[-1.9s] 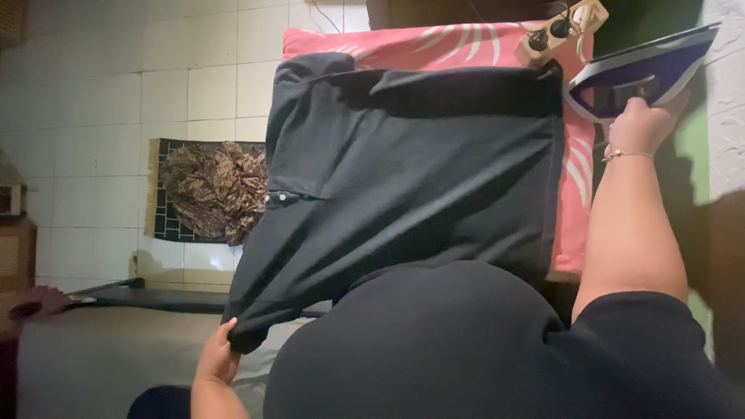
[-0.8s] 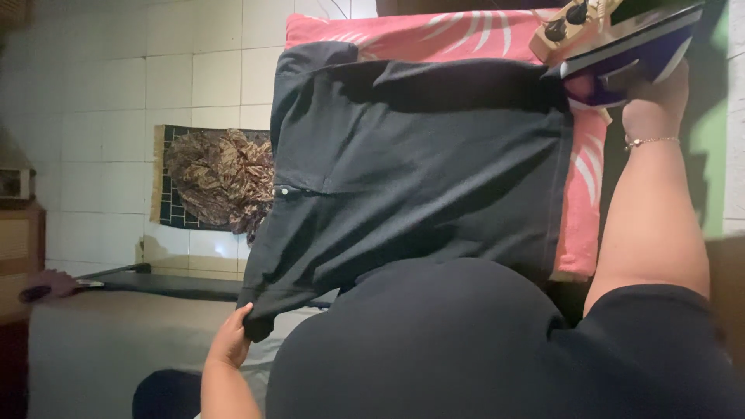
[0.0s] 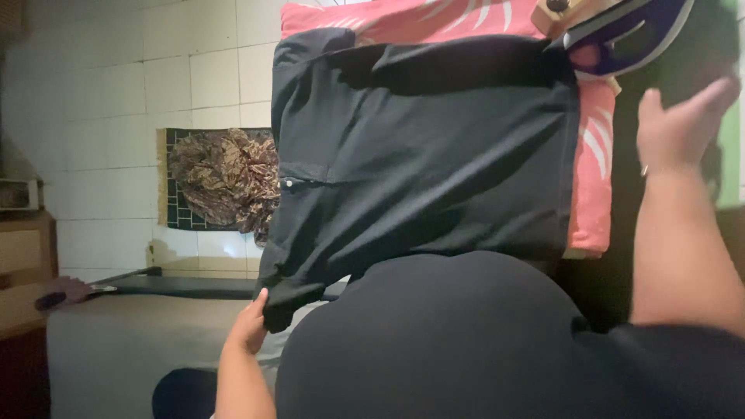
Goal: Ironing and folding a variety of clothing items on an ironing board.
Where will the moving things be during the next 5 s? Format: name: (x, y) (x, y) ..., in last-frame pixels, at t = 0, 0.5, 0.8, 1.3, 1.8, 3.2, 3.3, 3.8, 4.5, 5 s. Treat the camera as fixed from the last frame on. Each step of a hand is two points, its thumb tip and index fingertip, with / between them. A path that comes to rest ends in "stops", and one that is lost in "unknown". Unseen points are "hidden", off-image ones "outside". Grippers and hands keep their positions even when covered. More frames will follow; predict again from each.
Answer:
black polo shirt: (419, 151) (449, 142) (449, 147) (446, 136) (454, 104) (391, 122) (385, 124) (401, 134) (439, 107) (451, 102)
left hand: (264, 292)/(276, 294) (305, 315)/(309, 317) (289, 294)/(303, 303) (219, 220)/(227, 202) (293, 114)/(275, 106) (302, 203)/(305, 204) (300, 205)/(307, 207) (304, 204)/(302, 198) (297, 184)/(286, 175) (325, 148)/(319, 136)
right hand: (651, 110)/(698, 83) (565, 248)/(582, 264) (596, 246)/(596, 250) (654, 197)/(647, 191) (610, 150)/(631, 149) (357, 43)/(357, 17) (327, 49)/(320, 23) (334, 98)/(327, 94) (395, 186)/(390, 171) (466, 101)/(469, 91)

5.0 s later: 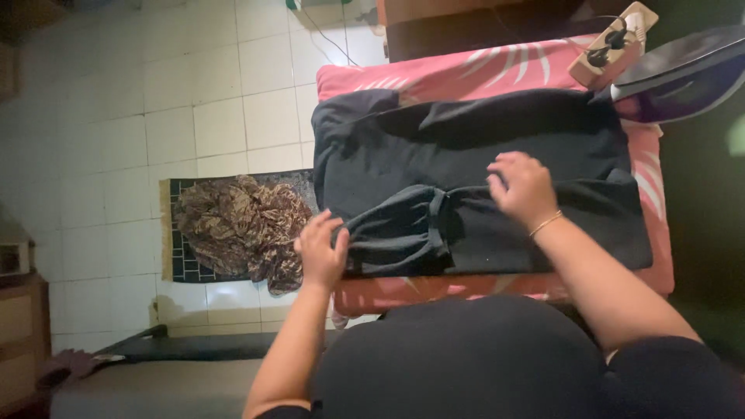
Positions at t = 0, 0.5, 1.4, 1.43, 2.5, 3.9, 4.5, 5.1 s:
black polo shirt: (475, 180) (458, 173) (472, 181) (472, 182) (472, 192) (470, 202) (468, 200) (463, 198)
left hand: (348, 230)/(340, 218) (318, 117)/(293, 92) (322, 177)/(312, 172) (322, 181)/(313, 174) (322, 188)/(314, 186) (327, 156)/(324, 171) (301, 172)/(305, 179) (298, 172)/(300, 161)
right hand: (490, 179)/(491, 169) (508, 97)/(503, 79) (540, 151)/(537, 142) (539, 153)/(535, 143) (648, 158)/(653, 152) (489, 154)/(487, 134) (495, 159)/(492, 152) (380, 239)/(368, 234)

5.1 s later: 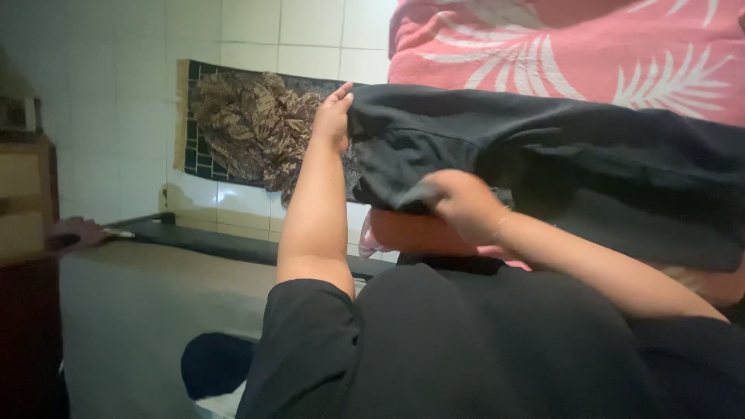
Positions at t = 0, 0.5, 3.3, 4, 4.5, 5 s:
black polo shirt: (541, 169) (542, 157) (586, 176) (520, 156) (520, 152) (505, 161)
left hand: (350, 93)/(353, 81) (356, 87)/(367, 94) (420, 173)/(415, 160) (442, 145)/(421, 135) (437, 82)/(425, 86) (479, 203)/(464, 154)
right hand: (439, 196)/(426, 187) (443, 166)/(431, 159) unknown

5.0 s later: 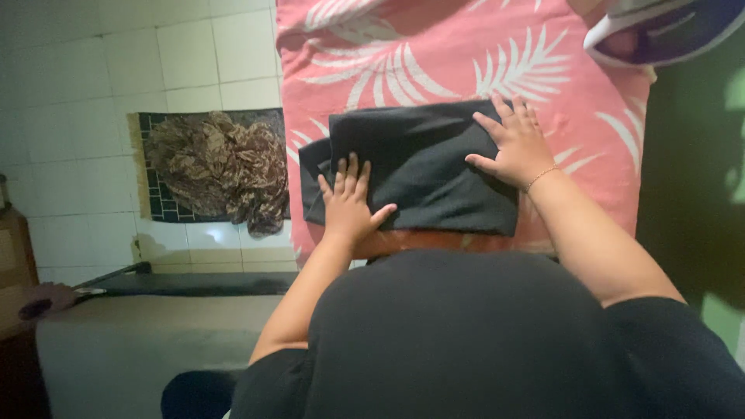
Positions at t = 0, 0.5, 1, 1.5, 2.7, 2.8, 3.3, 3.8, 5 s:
black polo shirt: (419, 169) (419, 169) (419, 169) (419, 169) (419, 169) (419, 169) (419, 169) (419, 169) outside
purple and white iron: (663, 29) (663, 29) (658, 14) (468, 180) (404, 207) (377, 211) (393, 121) (598, 155) outside
left hand: (396, 210)/(372, 167) (359, 209)/(331, 184) (342, 224)/(324, 217) (334, 217)/(326, 220) (336, 219)/(328, 225) (334, 218)/(328, 223) (336, 220)/(331, 225) (351, 216)/(334, 208) outside
right hand: (470, 161)/(474, 119) (504, 206)/(535, 141) (658, 31)/(664, 15) (481, 179)/(495, 161) (401, 196)/(428, 176) (376, 207)/(401, 187) (373, 94)/(401, 88) (598, 122)/(625, 134) outside

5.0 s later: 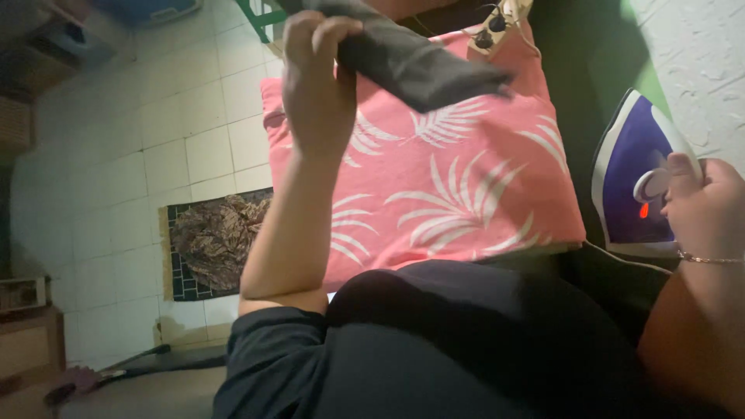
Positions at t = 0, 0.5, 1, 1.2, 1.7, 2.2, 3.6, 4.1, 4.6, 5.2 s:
black polo shirt: (402, 58) (395, 153) stops
purple and white iron: (640, 175) (563, 167) (368, 190) (391, 179) (396, 220) (381, 215) (436, 104) (429, 154) (410, 156) (383, 193)
left hand: (352, 65)/(355, 38) (336, 246)/(335, 241) (319, 202)/(314, 204) (321, 202)/(318, 206) (320, 202)/(318, 204) (321, 202)/(319, 205) (371, 217)/(350, 218) (363, 216)/(347, 219) (363, 216)/(346, 215) (329, 201)/(329, 205)
right hand: (675, 163)/(676, 191) (572, 159)/(601, 167) (352, 187)/(378, 176) (372, 176)/(401, 170) (386, 226)/(409, 215) (373, 221)/(396, 209) (415, 85)/(442, 79) (412, 139)/(439, 137) (389, 144)/(417, 143) (362, 183)/(389, 177)

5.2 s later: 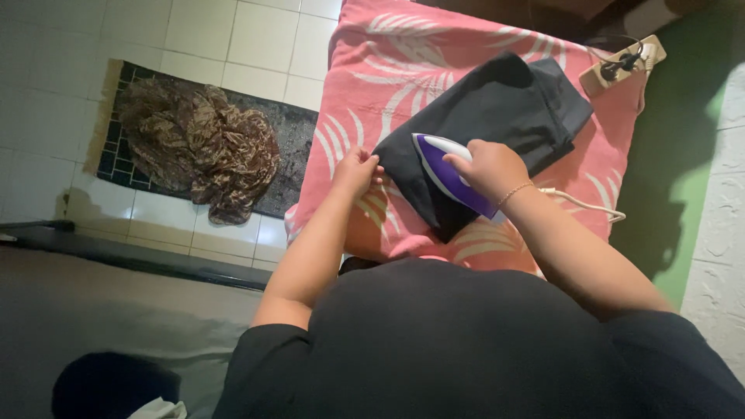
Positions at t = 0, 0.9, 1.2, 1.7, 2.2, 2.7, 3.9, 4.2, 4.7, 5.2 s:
black polo shirt: (480, 130) (480, 130) (480, 130) (480, 130) (480, 130) (480, 130) (432, 176) (429, 180) (428, 179) (412, 189)
purple and white iron: (460, 175) (480, 200) (502, 173) (491, 180) (540, 128) (586, 119) (647, 142) (645, 133) (642, 128) (623, 157)
left hand: (378, 156)/(374, 159) (372, 153)/(370, 156) (370, 154)/(368, 156) (371, 153)/(368, 154) (370, 152)/(367, 154) (369, 151)/(367, 154) (354, 206)/(355, 200) (351, 201)/(345, 208) (352, 202)/(347, 204) (357, 206)/(370, 207)
right hand: (446, 156)/(470, 161) (470, 215)/(494, 204) (496, 185)/(522, 175) (485, 201)/(501, 181) (531, 117)/(563, 119) (590, 83)/(615, 91) (628, 164)/(638, 159) (620, 158)/(641, 151) (638, 145)/(659, 145) (633, 203)/(634, 181)

